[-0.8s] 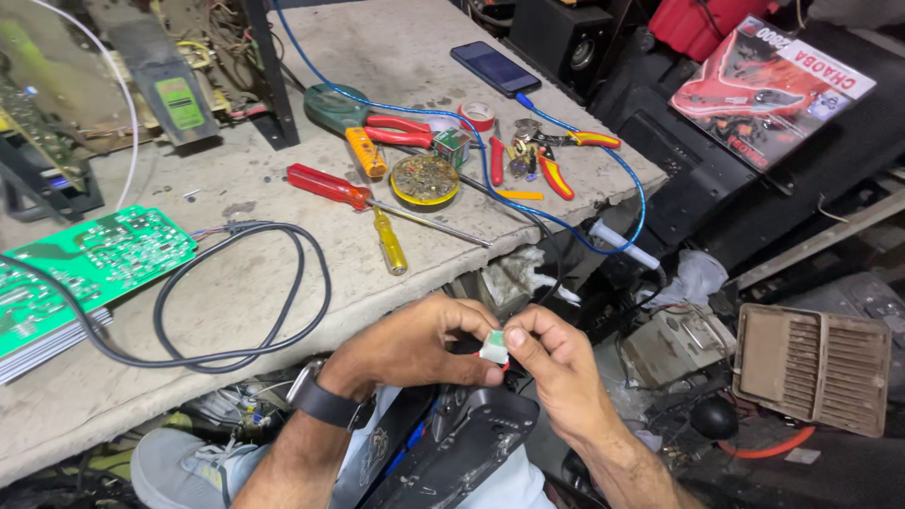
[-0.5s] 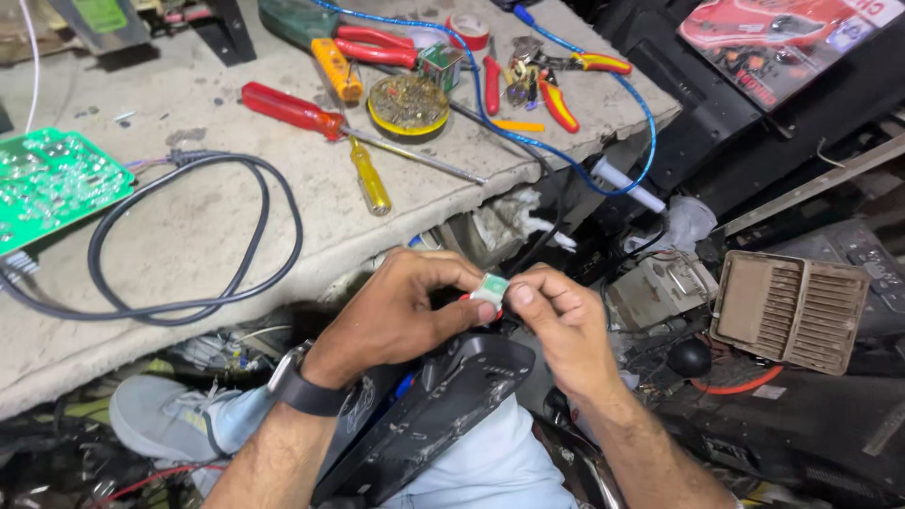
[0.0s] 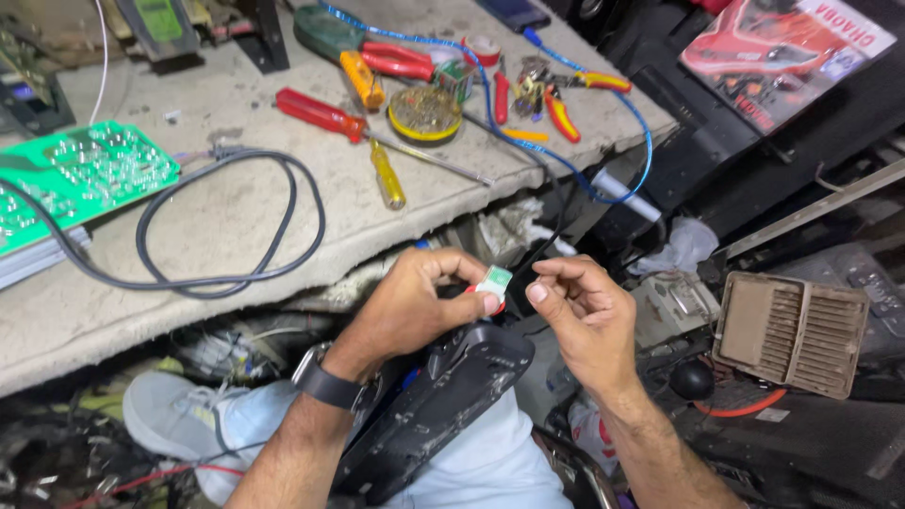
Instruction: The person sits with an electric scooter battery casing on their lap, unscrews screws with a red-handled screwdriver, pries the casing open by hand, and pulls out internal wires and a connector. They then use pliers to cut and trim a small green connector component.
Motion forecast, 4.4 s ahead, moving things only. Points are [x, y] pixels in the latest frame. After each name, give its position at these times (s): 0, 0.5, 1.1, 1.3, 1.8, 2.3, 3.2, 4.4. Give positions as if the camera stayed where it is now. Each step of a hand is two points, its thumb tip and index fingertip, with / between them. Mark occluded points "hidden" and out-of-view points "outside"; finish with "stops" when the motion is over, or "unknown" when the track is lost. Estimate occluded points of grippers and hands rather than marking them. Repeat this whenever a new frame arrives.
small green and white connector: [495, 283] [499, 283] [498, 283] [498, 283] [501, 287] [502, 290] [507, 294] [524, 301]
red and yellow handled cutting pliers: [563, 92] [563, 88] [597, 99] [632, 80] [578, 332] [570, 330] [575, 333] [602, 330]
left hand: [497, 305]/[494, 290] [503, 303]/[508, 297] [500, 303]/[508, 297] [497, 304]/[509, 300] [498, 300]/[510, 303] [500, 303]/[509, 307] [509, 305]/[512, 307] [523, 315]/[528, 306]
right hand: [544, 282]/[547, 264] [554, 147]/[576, 51] [612, 141]/[615, 55] [638, 127]/[666, 58] [627, 347]/[548, 326] [620, 344]/[542, 333] [608, 381]/[554, 343] [657, 347]/[571, 333]

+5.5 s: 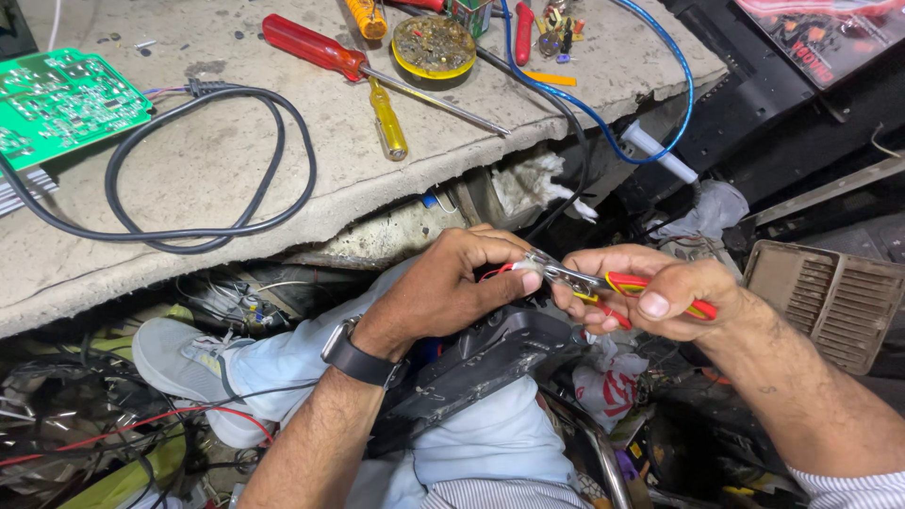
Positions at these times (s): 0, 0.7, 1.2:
red and yellow handled cutting pliers: [601, 288] [772, 71] [585, 28]
left hand: [538, 285]/[543, 277] [535, 280]/[541, 255] [527, 278]/[531, 263]
right hand: [661, 308]/[565, 300] [711, 113]/[748, 45] [593, 52]/[610, 11]

